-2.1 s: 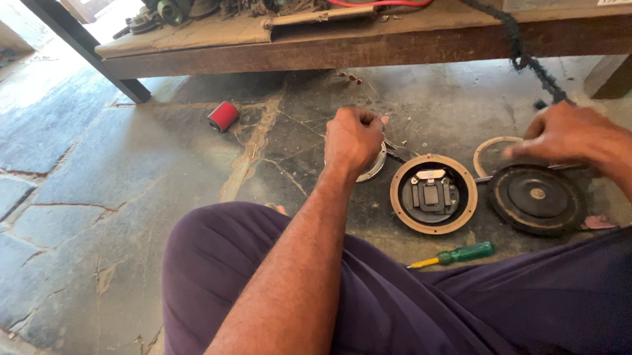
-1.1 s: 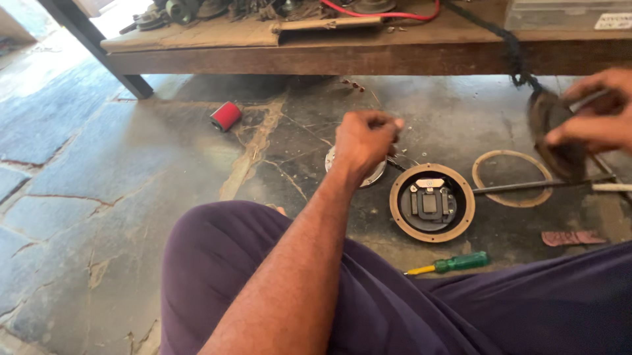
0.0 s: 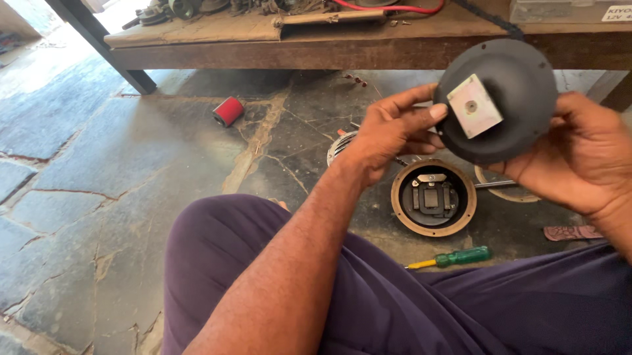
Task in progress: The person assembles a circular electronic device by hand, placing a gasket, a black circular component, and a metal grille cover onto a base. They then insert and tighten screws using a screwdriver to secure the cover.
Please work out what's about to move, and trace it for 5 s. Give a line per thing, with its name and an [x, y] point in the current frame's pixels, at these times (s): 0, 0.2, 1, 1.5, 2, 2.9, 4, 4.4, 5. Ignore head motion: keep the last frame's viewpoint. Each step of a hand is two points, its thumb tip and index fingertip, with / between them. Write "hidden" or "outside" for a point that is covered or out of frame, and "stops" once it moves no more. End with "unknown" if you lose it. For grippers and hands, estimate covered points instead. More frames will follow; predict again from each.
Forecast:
black circular diaphragm disc: [495, 102] [489, 111] [475, 138] [434, 198] [516, 162] [434, 198] [434, 197] [434, 198] [438, 192]
left hand: [441, 112]/[441, 90] [437, 110]/[438, 88] [401, 106]/[403, 101] [401, 148]/[402, 148] [389, 146]/[395, 142] [404, 154]/[408, 157] [396, 168]/[409, 164] [395, 171]/[407, 165] [402, 174]/[416, 163]
right hand: [536, 93]/[486, 93] [525, 90]/[490, 102] [470, 165]/[481, 107] [426, 220]/[439, 168] [509, 180]/[539, 124] [422, 219]/[445, 172] [426, 224]/[437, 180] [425, 251]/[435, 146] [431, 239]/[452, 135]

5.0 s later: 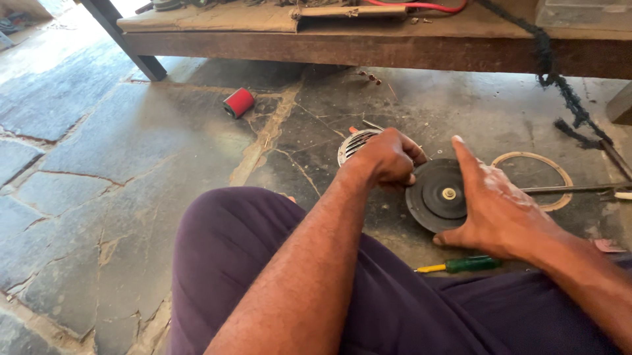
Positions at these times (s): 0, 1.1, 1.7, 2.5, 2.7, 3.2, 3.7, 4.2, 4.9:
left hand: [411, 176]/[426, 165] [426, 237]/[437, 148] [427, 241]/[436, 150] [425, 241]/[438, 149] [426, 239]/[436, 148] [422, 235]/[434, 147] [420, 231]/[428, 148] [412, 168]/[418, 170] [389, 203]/[408, 162]
right hand: [438, 243]/[465, 139] [442, 223]/[473, 170] [443, 216]/[469, 171] [441, 215]/[468, 167] [444, 218]/[469, 165] [465, 239]/[479, 164] [461, 238]/[477, 164] [461, 238]/[480, 164] [460, 239]/[482, 161]

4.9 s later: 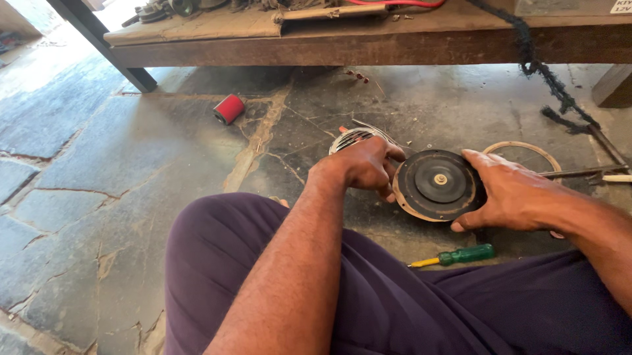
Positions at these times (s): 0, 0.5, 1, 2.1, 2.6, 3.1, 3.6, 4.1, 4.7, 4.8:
black circular diaphragm disc: [439, 182] [440, 182] [438, 182] [443, 179] [441, 181] [445, 179] [449, 174] [452, 173] [442, 178] [440, 180]
left hand: [383, 200]/[400, 157] [391, 182]/[407, 170] [391, 176]/[405, 168] [398, 168]/[398, 167] [409, 157]/[404, 157] [410, 157]/[406, 152] [401, 169]/[402, 174] [408, 167]/[400, 171] [404, 163]/[393, 170] [406, 161]/[390, 170]
right hand: [456, 231]/[473, 152] [435, 215]/[462, 154] [430, 208]/[451, 165] [437, 199]/[465, 155] [439, 203]/[465, 156] [440, 200]/[469, 154] [442, 192]/[471, 150] [445, 192]/[475, 148] [438, 200]/[465, 151] [436, 203]/[462, 155]

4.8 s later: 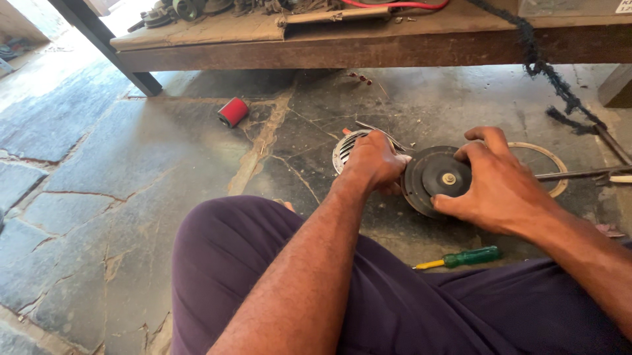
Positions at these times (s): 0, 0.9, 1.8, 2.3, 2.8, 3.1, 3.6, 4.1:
left hand: [410, 163]/[394, 172] [411, 160]/[401, 166] [396, 185]/[398, 164] [429, 230]/[415, 144] [442, 236]/[422, 138] [442, 232]/[423, 145] [438, 212]/[422, 161] [437, 208]/[425, 159]
right hand: [440, 205]/[467, 157] [436, 209]/[462, 159] [430, 232]/[460, 126] [452, 218]/[484, 145] [497, 170]/[483, 168] [482, 175]/[475, 167] stops

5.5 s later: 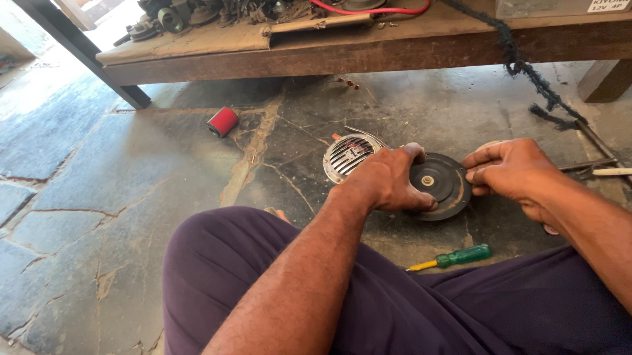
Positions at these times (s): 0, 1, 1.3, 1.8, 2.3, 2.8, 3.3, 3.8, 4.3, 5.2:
tan gasket ring: [511, 168] [511, 168] [511, 168] [511, 168] [511, 168] [511, 168] [521, 186] [506, 199] [500, 194] [504, 186]
long metal T-handle wrench: [571, 168] [571, 168] [571, 168] [571, 168] [571, 168] [546, 173] [540, 209] stops
left hand: [430, 207]/[419, 158] [389, 175]/[396, 169] [393, 175]/[397, 169] [389, 171]/[396, 167] [386, 173]/[396, 170] stops
right hand: [471, 176]/[466, 165] [474, 181]/[471, 167] [474, 180]/[469, 168] [473, 173]/[469, 168] [508, 157]/[510, 140] [527, 181]/[515, 173] [526, 184]/[532, 156] [525, 178]/[520, 158] [520, 177]/[523, 157] [509, 170]/[508, 154]

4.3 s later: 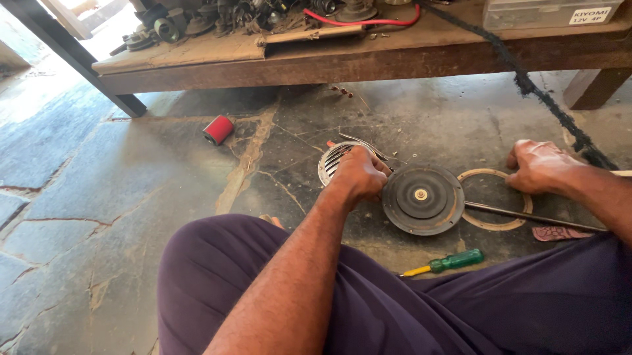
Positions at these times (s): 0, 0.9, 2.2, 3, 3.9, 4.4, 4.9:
tan gasket ring: [493, 199] [496, 191] [435, 195] [425, 197] stops
left hand: [380, 182]/[389, 178] [379, 182]/[388, 179] [388, 176]/[393, 174] [386, 175]/[394, 174] [390, 177]/[396, 172] stops
right hand: [512, 182]/[515, 162] [501, 176]/[500, 160] [434, 169]/[438, 155] [424, 168]/[429, 161] [414, 240]/[421, 134] [417, 238]/[420, 139] [413, 242]/[419, 139]

